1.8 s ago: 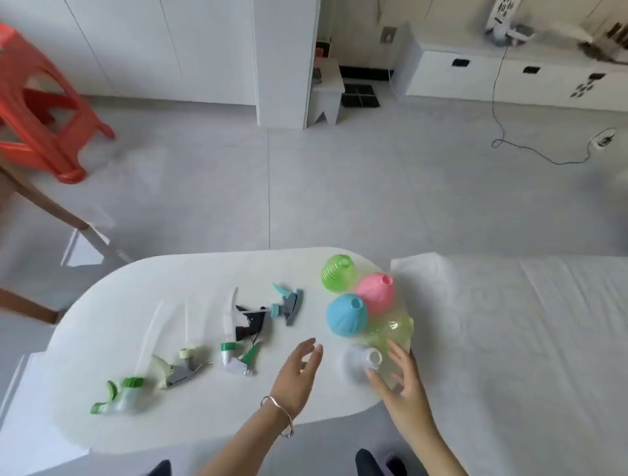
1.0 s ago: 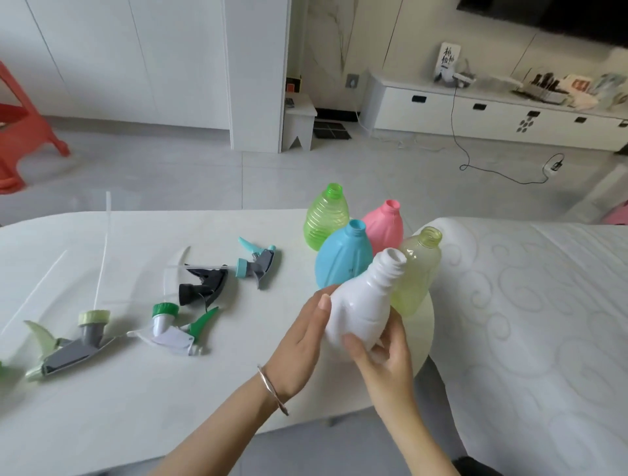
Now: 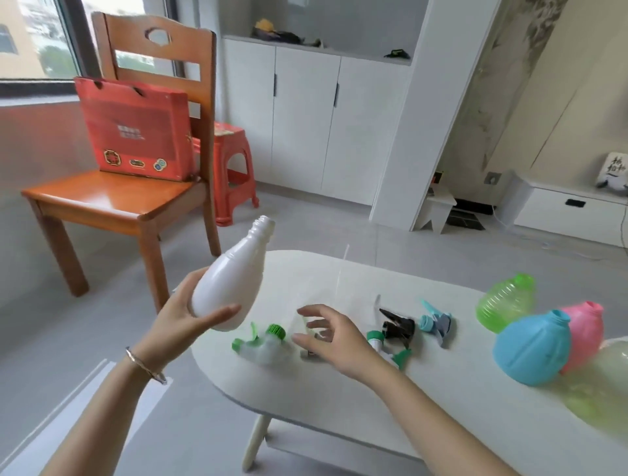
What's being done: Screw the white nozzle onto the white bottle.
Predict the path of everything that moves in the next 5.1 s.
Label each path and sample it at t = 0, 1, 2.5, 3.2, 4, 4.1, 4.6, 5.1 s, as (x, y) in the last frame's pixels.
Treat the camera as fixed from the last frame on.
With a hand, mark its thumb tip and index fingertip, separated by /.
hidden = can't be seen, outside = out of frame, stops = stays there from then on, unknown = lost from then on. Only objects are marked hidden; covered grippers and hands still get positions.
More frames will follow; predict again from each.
white plastic bottle: (232, 281) (230, 278) (293, 289) (305, 282) (311, 323) (313, 320) (302, 297) (288, 285)
white spray nozzle with green tip: (261, 347) (382, 232) (380, 249) (389, 251) (363, 248) (363, 243) (358, 223) (334, 204)
left hand: (237, 310)/(226, 266) (223, 292)/(216, 270) (264, 268)/(285, 277) (279, 278)/(281, 262) (312, 343)/(316, 301) (312, 338)/(317, 301) (306, 319)/(304, 273) (291, 302)/(285, 259)
right hand: (290, 336)/(294, 313) (384, 223)/(369, 223) (356, 264)/(355, 256) (368, 259)/(366, 257) (346, 259)/(344, 258) (348, 252)/(340, 254) (339, 233)/(328, 237) (318, 222)/(305, 227)

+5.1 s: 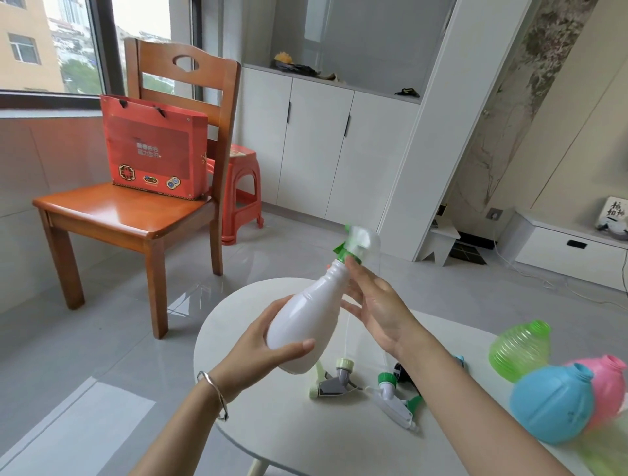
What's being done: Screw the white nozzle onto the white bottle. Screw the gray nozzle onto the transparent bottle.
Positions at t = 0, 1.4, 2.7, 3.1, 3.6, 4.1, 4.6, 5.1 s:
white plastic bottle: (308, 323) (259, 280) stops
white spray nozzle with green tip: (359, 242) (273, 225) (262, 221) stops
transparent yellowish bottle: (606, 449) (606, 449) (606, 449) (606, 449) outside outside (464, 360) (302, 320)
left hand: (313, 343)/(306, 296) (254, 275)/(255, 264) (315, 284)/(306, 259) (497, 336)/(477, 310) (582, 404)/(539, 357) (598, 412)/(551, 360) (492, 395)/(467, 346) (322, 346)/(308, 312)
right hand: (345, 261)/(329, 264) (258, 283)/(270, 264) (408, 290)/(415, 266) (594, 344)/(615, 311) outside outside (504, 346)/(505, 328) (363, 350)/(365, 327)

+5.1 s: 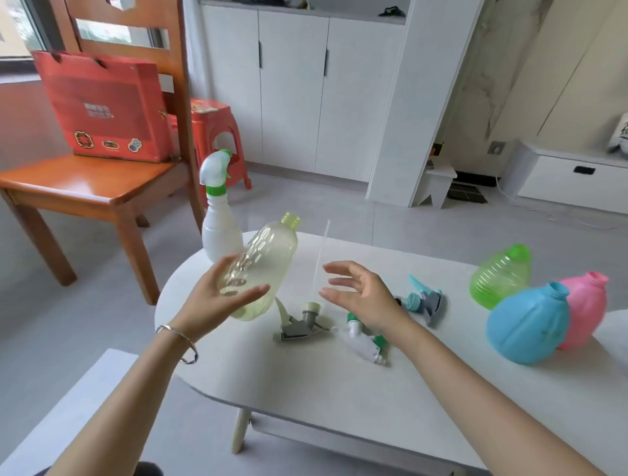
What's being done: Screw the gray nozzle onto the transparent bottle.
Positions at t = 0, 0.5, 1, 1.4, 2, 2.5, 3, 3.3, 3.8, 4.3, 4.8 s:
transparent yellowish bottle: (260, 268) (251, 259) (269, 270) (278, 276) (279, 273) (309, 295) (325, 278) (333, 279) (350, 280) (353, 285) (358, 286)
gray spray nozzle with pale green trigger: (299, 326) (297, 328) (400, 222) (451, 231) (449, 234) (422, 243) (425, 245) (426, 250) (453, 260) stops
left hand: (270, 289)/(257, 258) (257, 275)/(245, 253) (277, 289)/(257, 259) (286, 294)/(264, 267) (286, 290)/(263, 264) (309, 315)/(300, 273) (314, 271)/(304, 250) (325, 264)/(323, 257) (336, 276)/(328, 249) (340, 276)/(330, 249) (347, 315)/(334, 254)
right hand: (318, 290)/(321, 268) (300, 338)/(294, 308) (404, 225)/(391, 226) (458, 224)/(434, 223) (451, 228)/(435, 229) (396, 255)/(393, 251) (396, 270)/(392, 258) (395, 276)/(395, 271) (421, 278)/(416, 266) (419, 280)/(415, 275) (424, 271)/(419, 274)

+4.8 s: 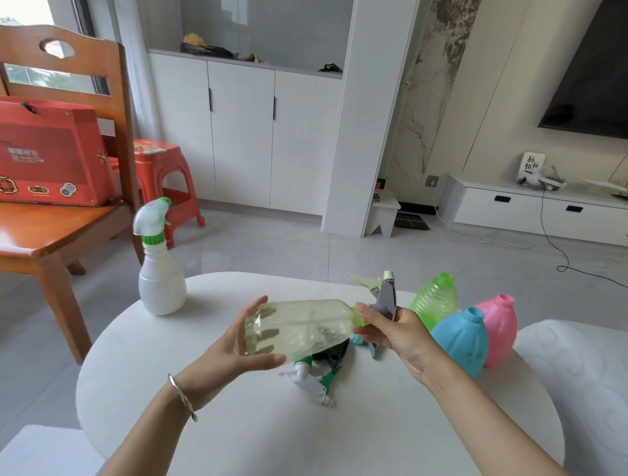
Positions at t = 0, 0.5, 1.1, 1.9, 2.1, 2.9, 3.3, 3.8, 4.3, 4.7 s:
white spray nozzle with green tip: (151, 218) (151, 218) (151, 218) (151, 218) (151, 218) (151, 218) (151, 218) (151, 218) (169, 221) (170, 220)
transparent yellowish bottle: (300, 328) (296, 329) (295, 325) (300, 346) (299, 332) (294, 334) (225, 303) (185, 268) (208, 284) (207, 284)
gray spray nozzle with pale green trigger: (385, 299) (378, 300) (377, 299) (374, 297) (382, 293) (350, 262) (271, 223) (214, 193) (213, 227) (208, 226)
left hand: (285, 361)/(275, 298) (276, 328)/(273, 294) (277, 349)/(269, 304) (269, 330)/(283, 312) (286, 362)/(272, 306) (296, 357)/(289, 317) (229, 317)/(219, 289) (127, 248)/(149, 240) (169, 287)/(146, 265) (169, 286)/(154, 266)
right hand: (357, 309)/(356, 310) (350, 305)/(353, 310) (349, 299)/(351, 310) (349, 296)/(350, 308) (351, 300)/(350, 307) (335, 279)/(327, 281) (251, 234)/(249, 236) (169, 268)/(202, 242) (194, 293)/(215, 266) (193, 295)/(211, 266)

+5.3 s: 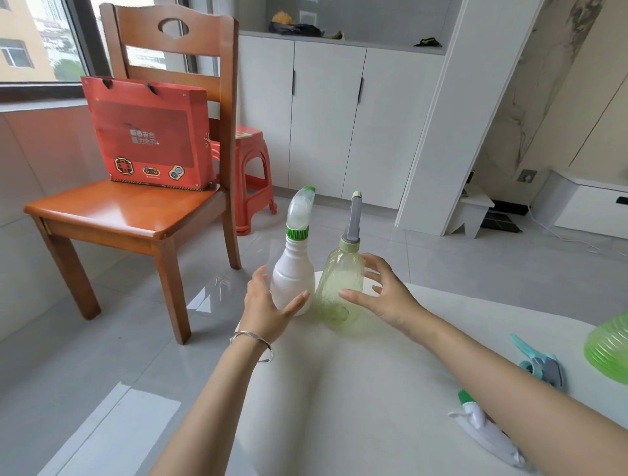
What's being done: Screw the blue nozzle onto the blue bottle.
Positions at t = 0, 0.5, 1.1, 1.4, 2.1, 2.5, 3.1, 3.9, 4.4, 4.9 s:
blue plastic bottle: outside outside outside outside outside (531, 329) (460, 314) (462, 317) (453, 309) (430, 310)
blue and gray spray nozzle: (541, 366) (541, 366) (541, 366) (541, 366) (541, 366) (541, 366) (538, 373) (546, 383) (596, 342) (611, 337)
left hand: (308, 294)/(267, 267) (396, 315)/(331, 268) outside/(612, 338) outside outside (590, 357)/(508, 315) (464, 306)/(474, 302) (470, 306)/(464, 296) (459, 297)/(450, 288) (435, 295)/(425, 290)
right hand: (339, 292)/(357, 254) (531, 320)/(525, 259) outside outside outside (622, 339)/(596, 332) (535, 396)/(522, 356) (535, 387)/(549, 370) (589, 341)/(599, 336) (619, 325)/(610, 322)

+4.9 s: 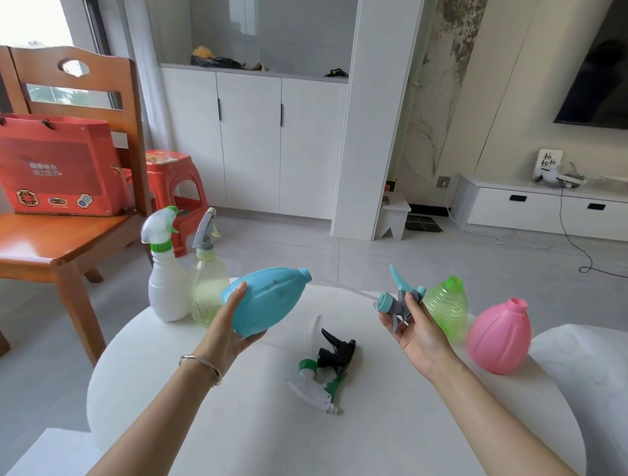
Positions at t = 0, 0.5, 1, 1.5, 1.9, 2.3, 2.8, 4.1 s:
blue plastic bottle: (265, 298) (270, 301) (313, 322) (322, 329) (328, 315) (330, 314) (321, 326) (150, 315)
blue and gray spray nozzle: (401, 303) (399, 305) (382, 292) (383, 291) (392, 290) (391, 288) (380, 283) (165, 245)
left hand: (246, 284)/(255, 282) (251, 285)/(258, 286) (294, 298)/(305, 309) (303, 311)/(309, 314) (311, 316)/(291, 288) (306, 306)/(311, 303) (309, 315)/(314, 315) (112, 311)/(137, 295)
right hand: (404, 293)/(396, 291) (401, 293)/(395, 292) (356, 307)/(364, 289) (363, 299)/(365, 295) (368, 294)/(371, 291) (372, 289)/(365, 286) (364, 293)/(352, 291) (134, 329)/(165, 280)

